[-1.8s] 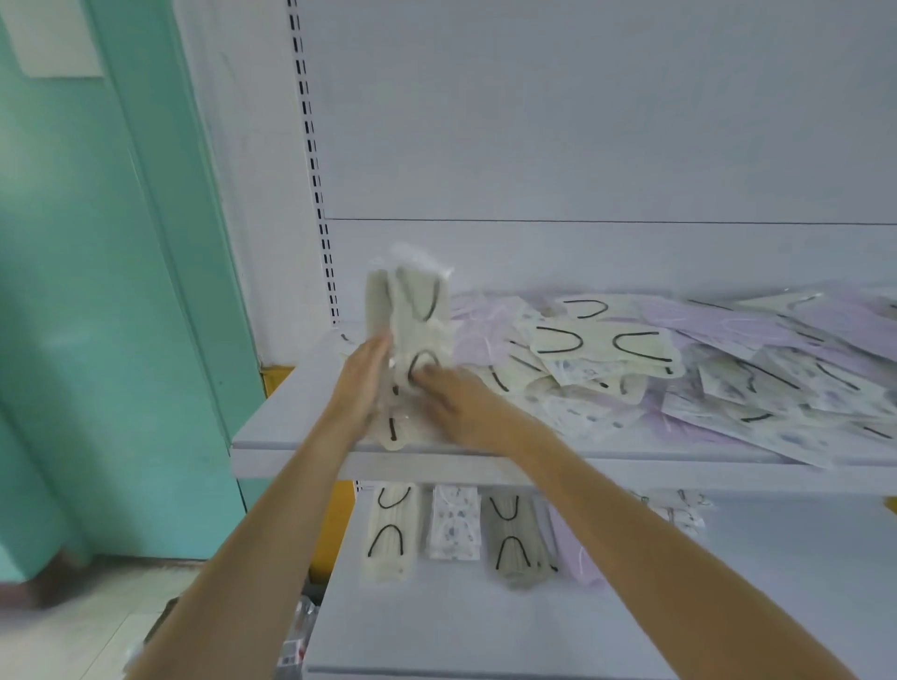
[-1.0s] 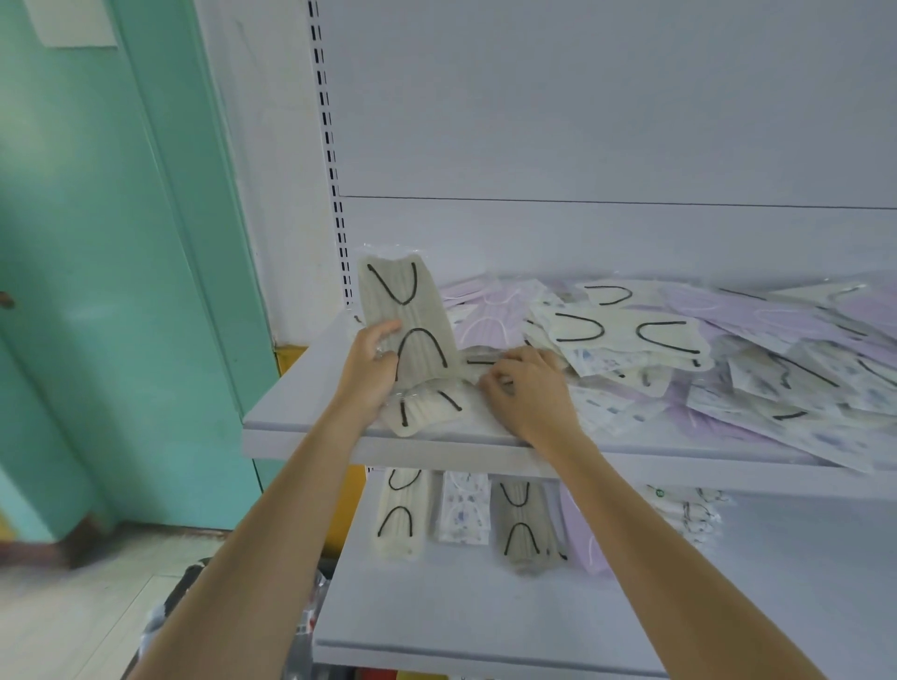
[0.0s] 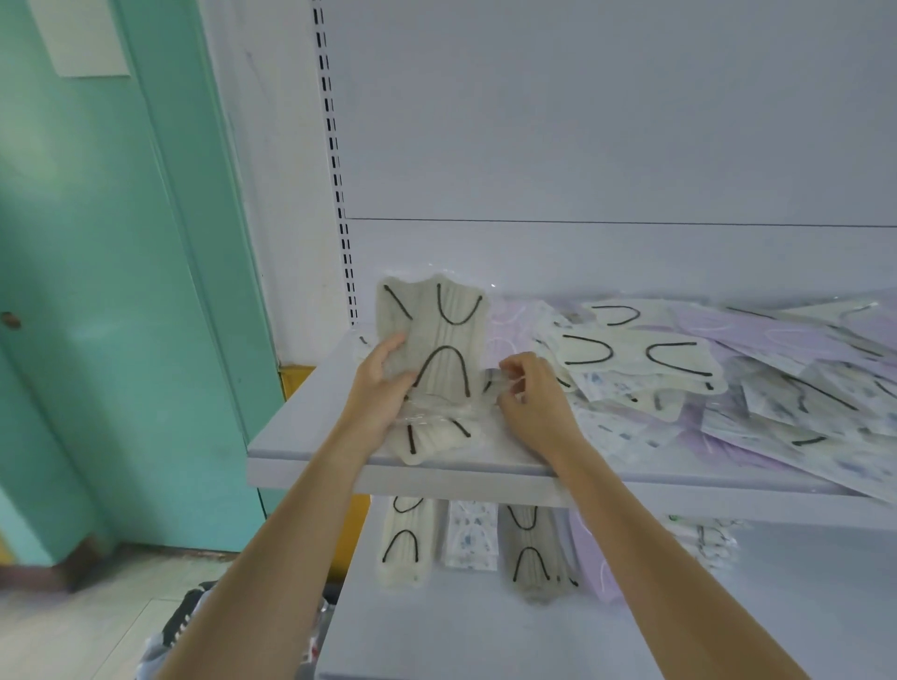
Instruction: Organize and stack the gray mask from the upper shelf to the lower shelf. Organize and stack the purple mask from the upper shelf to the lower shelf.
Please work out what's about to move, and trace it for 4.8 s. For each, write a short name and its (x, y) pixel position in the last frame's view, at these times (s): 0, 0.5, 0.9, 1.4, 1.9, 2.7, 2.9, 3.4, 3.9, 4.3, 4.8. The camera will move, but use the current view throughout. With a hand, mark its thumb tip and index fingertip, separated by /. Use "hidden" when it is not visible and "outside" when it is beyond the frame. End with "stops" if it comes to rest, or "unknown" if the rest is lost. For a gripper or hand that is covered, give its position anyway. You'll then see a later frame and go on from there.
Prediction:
stack of gray masks: (437, 341) (406, 338) (410, 338) (421, 332) (433, 319) (476, 670) (528, 632) (547, 547) (543, 539) (550, 545) (550, 545)
left hand: (413, 370)/(407, 330) (381, 374)/(384, 337) (383, 375)/(386, 337) (392, 368)/(400, 332) (424, 349)/(385, 288) (462, 662)/(436, 620) (509, 634)/(493, 601) (532, 562)/(515, 547) (524, 573)/(520, 550) (526, 599)/(516, 566) (467, 571)/(451, 542)
right hand: (503, 389)/(496, 363) (463, 409)/(480, 384) (465, 406)/(477, 387) (611, 265)/(613, 269) (474, 351)/(485, 299) (515, 674)/(512, 616) (553, 653)/(554, 610) (566, 586)/(558, 560) (548, 589)/(553, 555) (575, 626)/(575, 575) (523, 616)/(493, 556)

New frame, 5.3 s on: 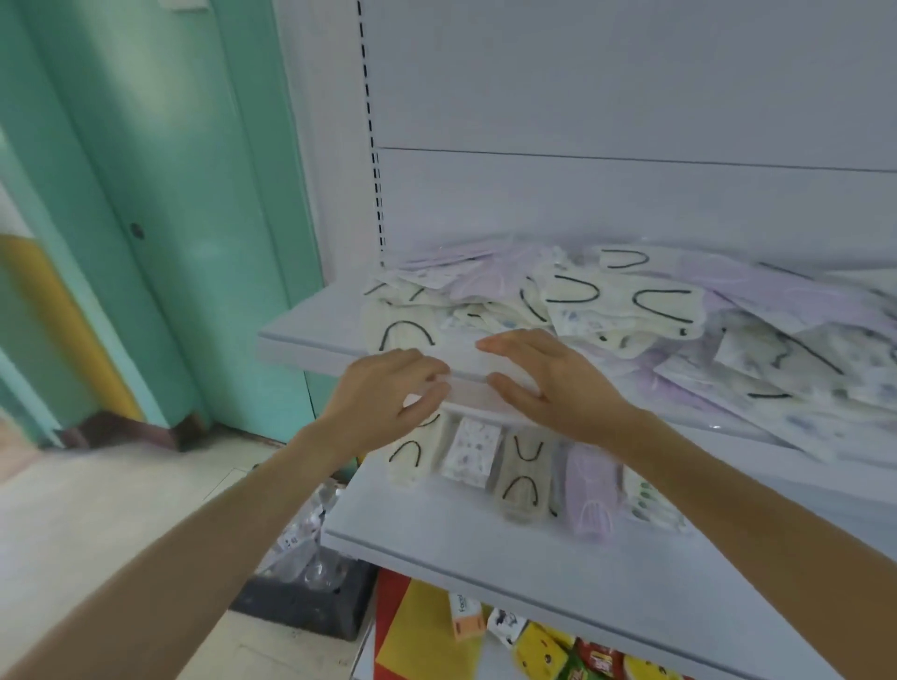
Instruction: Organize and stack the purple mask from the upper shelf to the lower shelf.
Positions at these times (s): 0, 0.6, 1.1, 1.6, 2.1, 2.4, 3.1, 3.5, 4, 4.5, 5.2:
stack of purple masks: (499, 272) (499, 272) (509, 271) (553, 224) (546, 239) (555, 218) (533, 239) (527, 242) (525, 241) (527, 225) (513, 150)
white mask with blue pattern: hidden hidden hidden hidden hidden hidden (448, 302) (452, 319) (455, 304) (452, 301) (471, 285)
left hand: (443, 379)/(441, 374) (435, 330)/(436, 312) (450, 262)/(464, 243) (470, 252)/(490, 237) (478, 277)/(486, 259) (473, 259)/(486, 239) (432, 261)/(416, 251) (455, 265)/(434, 250) (447, 240)/(445, 225) (424, 230)/(440, 230) (472, 146)/(474, 93)
right hand: (486, 371)/(476, 342) (476, 282)/(486, 252) (521, 280)/(537, 255) (565, 237)/(579, 208) (562, 250)/(573, 215) (567, 241)/(578, 204) (557, 253)/(556, 223) (551, 255)/(548, 226) (548, 254)/(547, 228) (547, 241)/(544, 212) (541, 182)/(542, 141)

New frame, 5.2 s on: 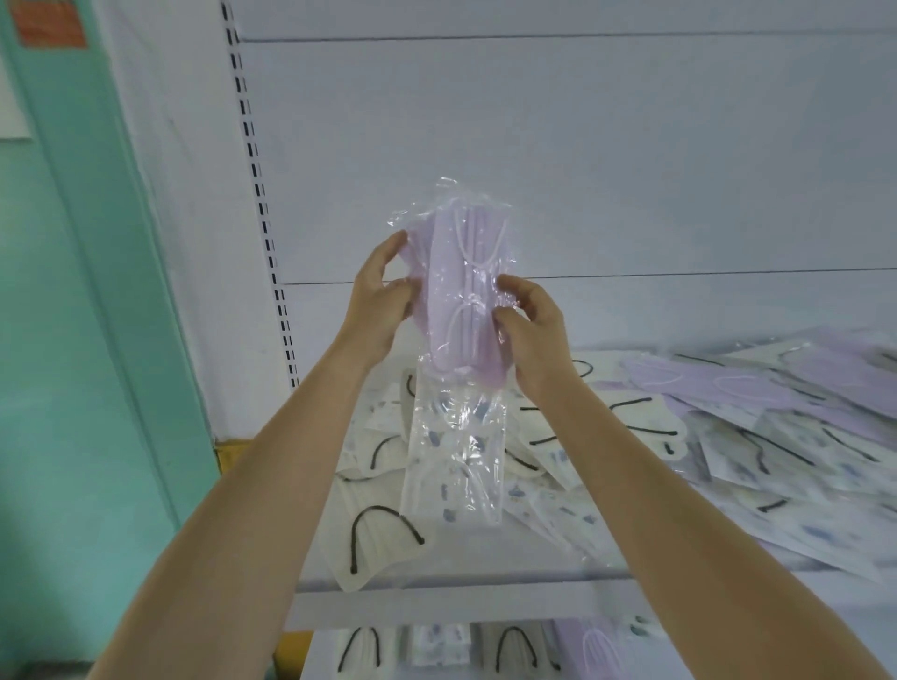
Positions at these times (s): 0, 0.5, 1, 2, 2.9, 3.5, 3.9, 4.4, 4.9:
stack of purple masks: (462, 289) (429, 255) (578, 368) (597, 403) (540, 407) (558, 415) (564, 391) (576, 497) (612, 606)
white mask with blue pattern: (457, 451) (432, 483) stops
left hand: (418, 288)/(409, 235) (400, 274)/(410, 236) (553, 359)/(560, 327) (600, 416)/(570, 371) (538, 427)/(516, 387) (564, 432)/(567, 415) (585, 408)/(551, 356) (593, 521)/(551, 465) (629, 628)/(583, 555)
right hand: (500, 319)/(494, 280) (516, 367)/(516, 331) (714, 384)/(704, 354) (665, 396)/(641, 389) (685, 383)/(703, 409) (652, 429)/(631, 413) (705, 423)/(679, 397) (721, 570)/(685, 512) (719, 587)/(703, 517)

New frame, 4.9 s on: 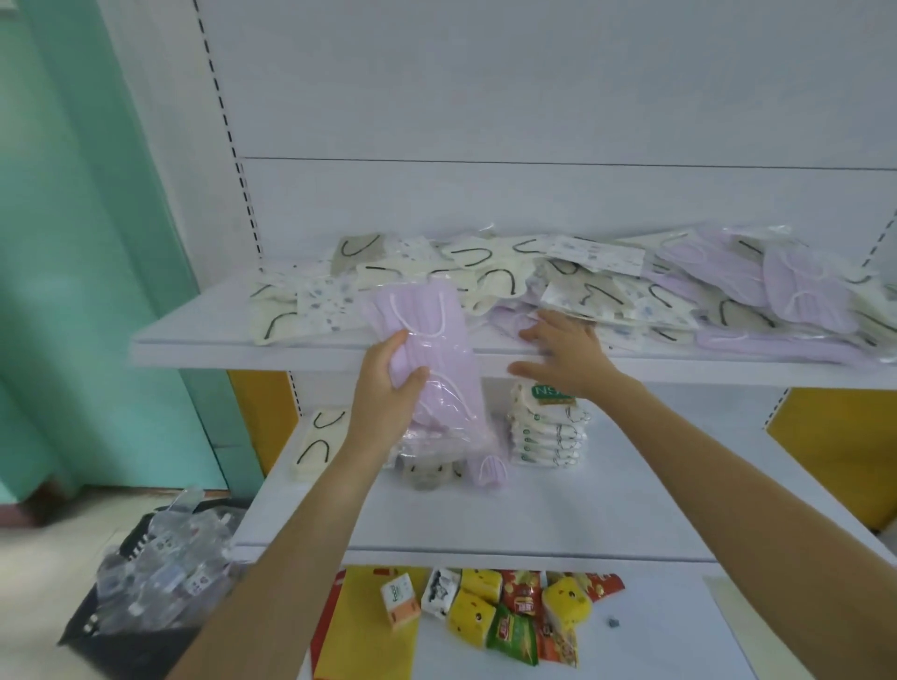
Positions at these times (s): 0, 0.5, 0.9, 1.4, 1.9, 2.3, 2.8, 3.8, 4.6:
stack of purple masks: (428, 365) (426, 372) (444, 378) (411, 511) (409, 511) (460, 464) (489, 436) (494, 450) (494, 450)
left hand: (422, 364)/(406, 326) (419, 364)/(399, 337) (436, 380)/(413, 343) (403, 497)/(391, 469) (389, 514)/(365, 476) (449, 467)/(437, 442) (479, 454)/(471, 440) (505, 485)/(503, 456) (829, 316)/(802, 293)
right hand: (508, 365)/(520, 330) (555, 308)/(545, 301) (459, 440)/(444, 442) (418, 565)/(406, 573) (428, 535)/(437, 492) (475, 508)/(480, 476) (512, 468)/(506, 458) (553, 524)/(543, 486) outside

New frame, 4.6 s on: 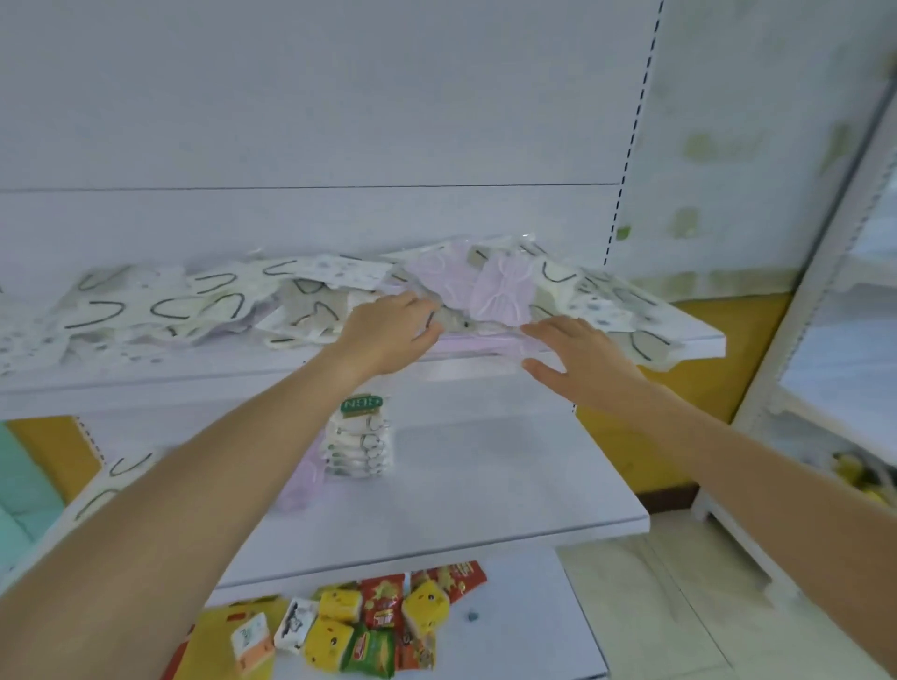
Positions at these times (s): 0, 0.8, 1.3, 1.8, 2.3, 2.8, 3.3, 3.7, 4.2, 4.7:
stack of purple masks: (502, 287) (487, 265) (378, 263) (408, 263) (360, 289) (374, 286) (329, 312) (331, 313) (329, 311) (340, 310)
left hand: (439, 317)/(438, 298) (464, 277)/(481, 256) (378, 270)/(353, 241) (410, 252)/(386, 235) (345, 298)/(335, 269) (358, 283)/(345, 268) (316, 327)/(298, 280) (330, 342)/(311, 302) (327, 341)/(307, 300) (327, 329)/(305, 286)
right hand: (524, 359)/(520, 322) (527, 279)/(526, 255) (459, 292)/(456, 285) (428, 277)/(423, 275) (442, 356)/(433, 348) (418, 241)/(414, 238) (408, 373)/(407, 348) (410, 366)/(411, 358) (519, 216)/(516, 236) (377, 300)/(371, 291)

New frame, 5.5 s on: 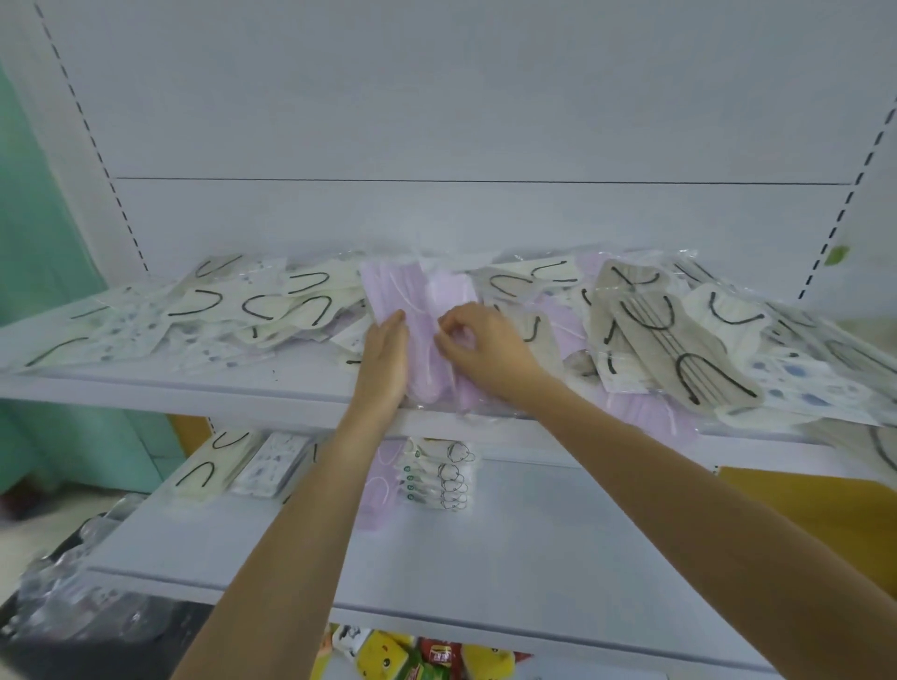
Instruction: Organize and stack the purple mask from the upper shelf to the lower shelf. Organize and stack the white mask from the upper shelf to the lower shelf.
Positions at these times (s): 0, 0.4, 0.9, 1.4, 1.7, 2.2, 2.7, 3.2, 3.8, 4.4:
stack of purple masks: (423, 334) (437, 340) (445, 299) (381, 533) (263, 588) (283, 523) (361, 470) (362, 470) (209, 472) (209, 472)
left hand: (405, 324)/(405, 308) (413, 342)/(404, 309) (411, 295)/(402, 270) (369, 539)/(351, 472) (265, 584)/(224, 530) (264, 572)/(283, 533) (346, 496)/(353, 474) (359, 495)/(358, 472) (176, 498)/(202, 475) (176, 337)/(196, 324)
right hand: (438, 335)/(441, 338) (482, 341)/(489, 334) (485, 288)/(481, 268) (407, 489)/(428, 421) (320, 606)/(344, 532) (301, 567)/(330, 536) (374, 509)/(382, 495) (376, 513)/(388, 492) (197, 531)/(219, 487) (233, 344)/(246, 315)

